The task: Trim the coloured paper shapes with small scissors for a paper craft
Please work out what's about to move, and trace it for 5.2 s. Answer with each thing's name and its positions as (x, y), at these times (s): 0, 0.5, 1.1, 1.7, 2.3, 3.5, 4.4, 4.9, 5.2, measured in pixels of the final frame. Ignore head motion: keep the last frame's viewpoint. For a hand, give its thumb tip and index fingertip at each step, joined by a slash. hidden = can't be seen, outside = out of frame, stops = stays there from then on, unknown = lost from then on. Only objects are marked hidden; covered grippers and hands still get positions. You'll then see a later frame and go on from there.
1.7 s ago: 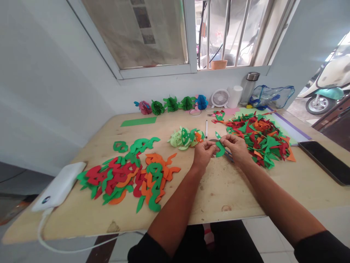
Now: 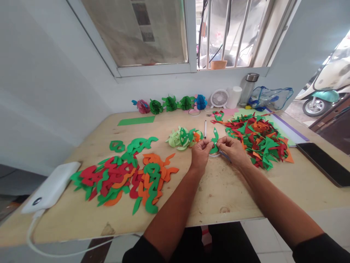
green paper cutout: (215, 142) (216, 142) (216, 141) (214, 141) (217, 140) (208, 136) (211, 144) (214, 150) (213, 150)
small blue-handled scissors: (225, 156) (225, 156) (225, 156) (225, 156) hidden (219, 146) (223, 142) (216, 143) (215, 146)
left hand: (215, 143)/(214, 144) (217, 144)/(215, 145) (217, 145)/(216, 146) (217, 144)/(215, 144) (220, 146)/(216, 147) (206, 141)/(205, 139) (206, 147)/(208, 145) (208, 144)/(211, 138) (210, 146)/(213, 140)
right hand: (216, 144)/(219, 146) (217, 145)/(220, 146) (217, 146)/(219, 147) (219, 142)/(220, 143) (218, 146)/(219, 147) (221, 148)/(223, 148) (223, 146)/(224, 149) (219, 145)/(221, 152) (217, 147)/(217, 151)

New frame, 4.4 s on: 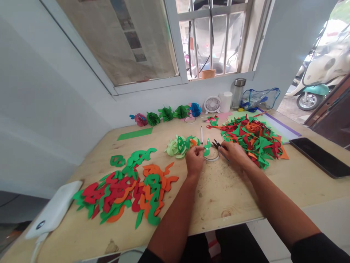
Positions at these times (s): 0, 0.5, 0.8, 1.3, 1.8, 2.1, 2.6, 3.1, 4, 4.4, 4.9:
green paper cutout: (207, 148) (210, 155) (210, 154) (210, 154) (210, 153) (210, 154) (210, 153) (206, 145) (214, 143) (217, 145) (220, 146)
small blue-handled scissors: (218, 145) (210, 147) (209, 150) (209, 151) (217, 148) (218, 149) (219, 152) (225, 160) stops
left hand: (202, 152)/(205, 150) (204, 150)/(206, 143) (206, 151)/(209, 145) (206, 149)/(209, 148) (203, 150)/(206, 146) (211, 156)/(210, 145) (202, 156)/(207, 146) (201, 153)/(202, 139) (208, 151)/(203, 139) (213, 152)/(208, 141) (214, 154)/(212, 143)
right hand: (220, 149)/(221, 152) (215, 149)/(218, 155) (213, 151)/(214, 155) (213, 151)/(215, 155) (221, 150)/(222, 153) (222, 150)/(223, 153) (221, 151)/(223, 152) (218, 149)/(219, 151) (216, 146)/(216, 150) (217, 143)/(218, 147) (216, 145)/(216, 144)

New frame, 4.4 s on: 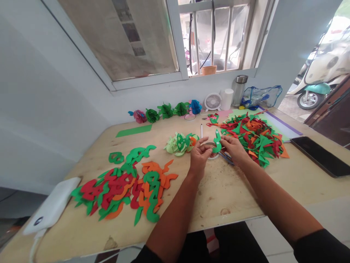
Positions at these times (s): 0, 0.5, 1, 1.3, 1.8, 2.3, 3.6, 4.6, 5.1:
green paper cutout: (217, 143) (220, 145) (222, 146) (223, 146) (210, 141) (213, 138) stops
left hand: (213, 150)/(208, 139) (214, 152)/(212, 141) (216, 153)/(215, 142) (217, 153)/(215, 143) (208, 146)/(200, 138) (211, 149)/(206, 140) (213, 148)/(212, 149) stops
right hand: (217, 141)/(218, 145) (216, 143)/(216, 142) (216, 144)/(217, 141) (216, 143)/(215, 141) (218, 139)/(220, 142) (213, 147)/(215, 148) (213, 148)/(214, 150) stops

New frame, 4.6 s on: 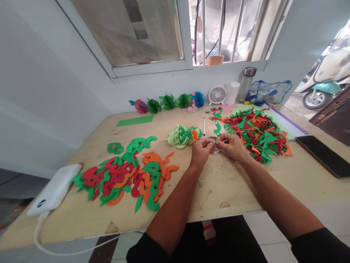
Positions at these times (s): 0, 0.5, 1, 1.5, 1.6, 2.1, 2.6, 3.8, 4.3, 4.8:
green paper cutout: (217, 130) (217, 130) (217, 131) (216, 134) (216, 133) (216, 132) (217, 132) (204, 137) (206, 139) (212, 145)
left hand: (215, 144)/(216, 143) (215, 144)/(215, 143) (213, 143)/(213, 143) (212, 141)/(211, 142) (213, 141)/(211, 142) (214, 140)/(212, 143) (215, 140)/(213, 142) (210, 139)/(205, 132) (210, 140)/(208, 134) (215, 140)/(214, 140)
right hand: (216, 143)/(217, 145) (216, 143)/(216, 145) (216, 141)/(216, 146) (220, 138)/(219, 137) (219, 138)/(220, 136) (219, 137)/(220, 136) (218, 138)/(220, 144) (213, 146)/(215, 150) (212, 144)/(213, 146) (215, 141)/(218, 147)

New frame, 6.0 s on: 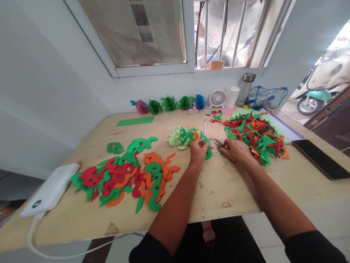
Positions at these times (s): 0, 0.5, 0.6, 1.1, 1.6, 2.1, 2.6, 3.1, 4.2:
green paper cutout: (208, 150) (212, 148) (213, 149) (215, 152) (206, 144) (207, 144) (208, 144) (208, 144) (205, 144)
small blue-handled scissors: (220, 145) (227, 144) (227, 143) (235, 139) (235, 134) (228, 134) (227, 135) (227, 135) (223, 135)
thin white tape roll: (214, 147) (214, 147) (214, 147) (214, 147) (216, 139) (216, 139) (216, 139) (216, 140) (215, 138)
left hand: (212, 142)/(208, 143) (215, 152)/(215, 152) (214, 153)/(215, 153) (214, 156)/(218, 155) (216, 143)/(215, 142) (217, 143)/(215, 142) (220, 145)/(216, 144) (218, 144)/(216, 140) (214, 143)/(214, 136)
right hand: (220, 149)/(225, 148) (225, 141)/(228, 145) (226, 139)/(229, 143) (231, 131)/(232, 135) (227, 133)/(228, 136) (220, 140)/(219, 139) (219, 140)/(220, 141) (219, 140)/(221, 142) (223, 135)/(218, 144)

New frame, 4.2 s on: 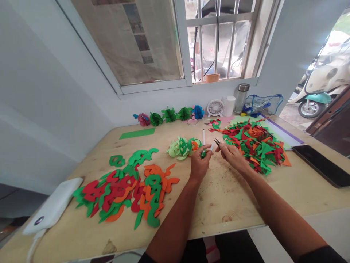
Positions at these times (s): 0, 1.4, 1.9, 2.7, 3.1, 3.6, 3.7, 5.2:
right hand: (220, 144)/(216, 153) (215, 150)/(221, 156) (214, 152)/(220, 158) (215, 152)/(220, 158) (215, 151)/(222, 158) (215, 151)/(221, 157) (216, 150)/(222, 157) (215, 151)/(220, 156)

